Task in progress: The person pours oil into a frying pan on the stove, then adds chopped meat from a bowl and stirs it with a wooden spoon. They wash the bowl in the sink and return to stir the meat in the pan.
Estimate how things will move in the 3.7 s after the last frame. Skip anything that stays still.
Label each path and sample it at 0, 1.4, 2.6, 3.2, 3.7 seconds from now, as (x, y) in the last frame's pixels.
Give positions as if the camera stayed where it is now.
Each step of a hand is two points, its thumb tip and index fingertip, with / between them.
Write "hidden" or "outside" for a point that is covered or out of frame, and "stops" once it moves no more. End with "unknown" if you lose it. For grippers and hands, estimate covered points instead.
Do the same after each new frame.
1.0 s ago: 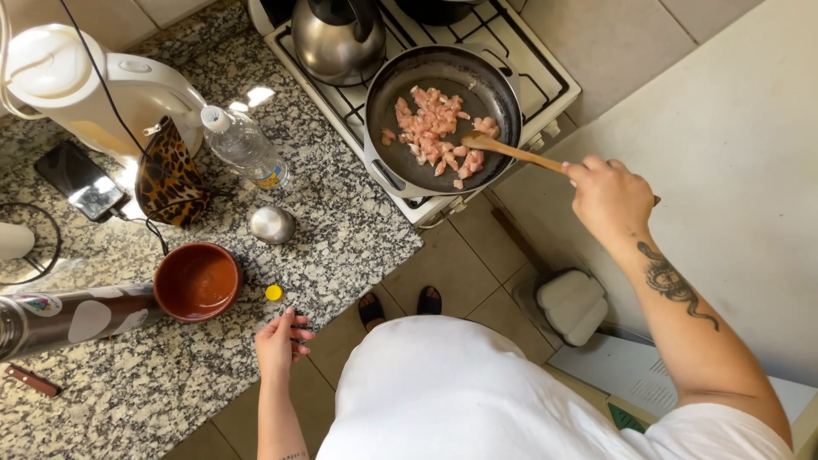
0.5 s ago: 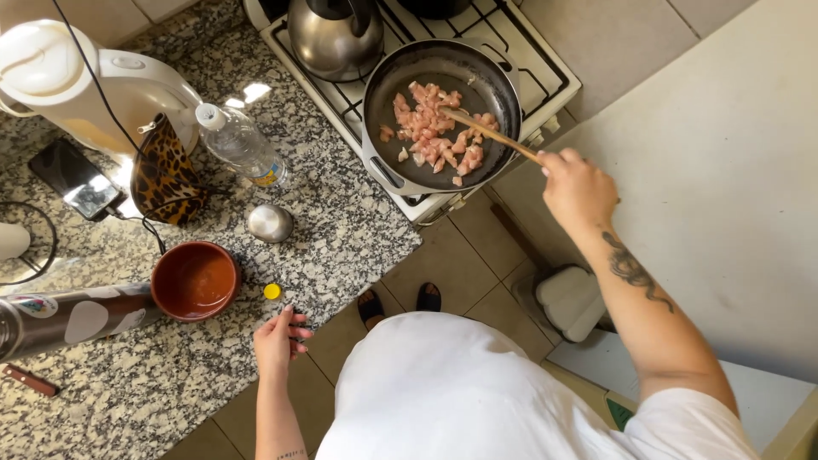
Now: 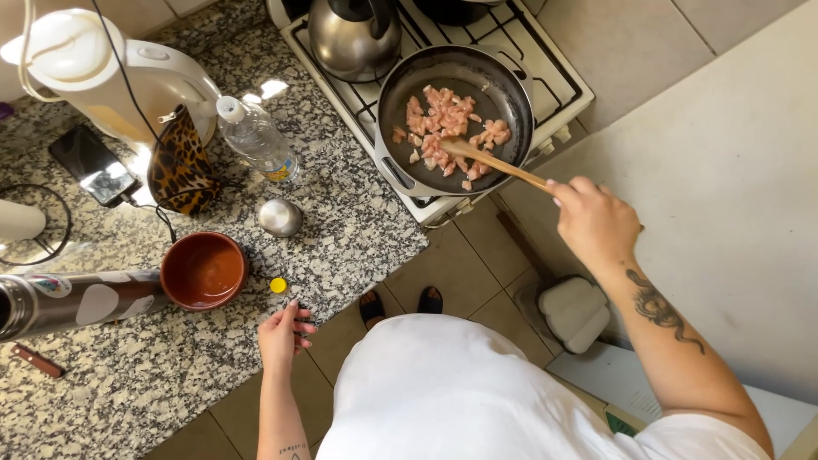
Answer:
wooden spoon: (521, 174) (553, 155) (552, 143) (526, 152) (544, 171)
right hand: (564, 202)/(553, 194) (603, 160)/(584, 172) (600, 159)/(577, 157) (552, 171)/(545, 168) (582, 235)/(569, 195)

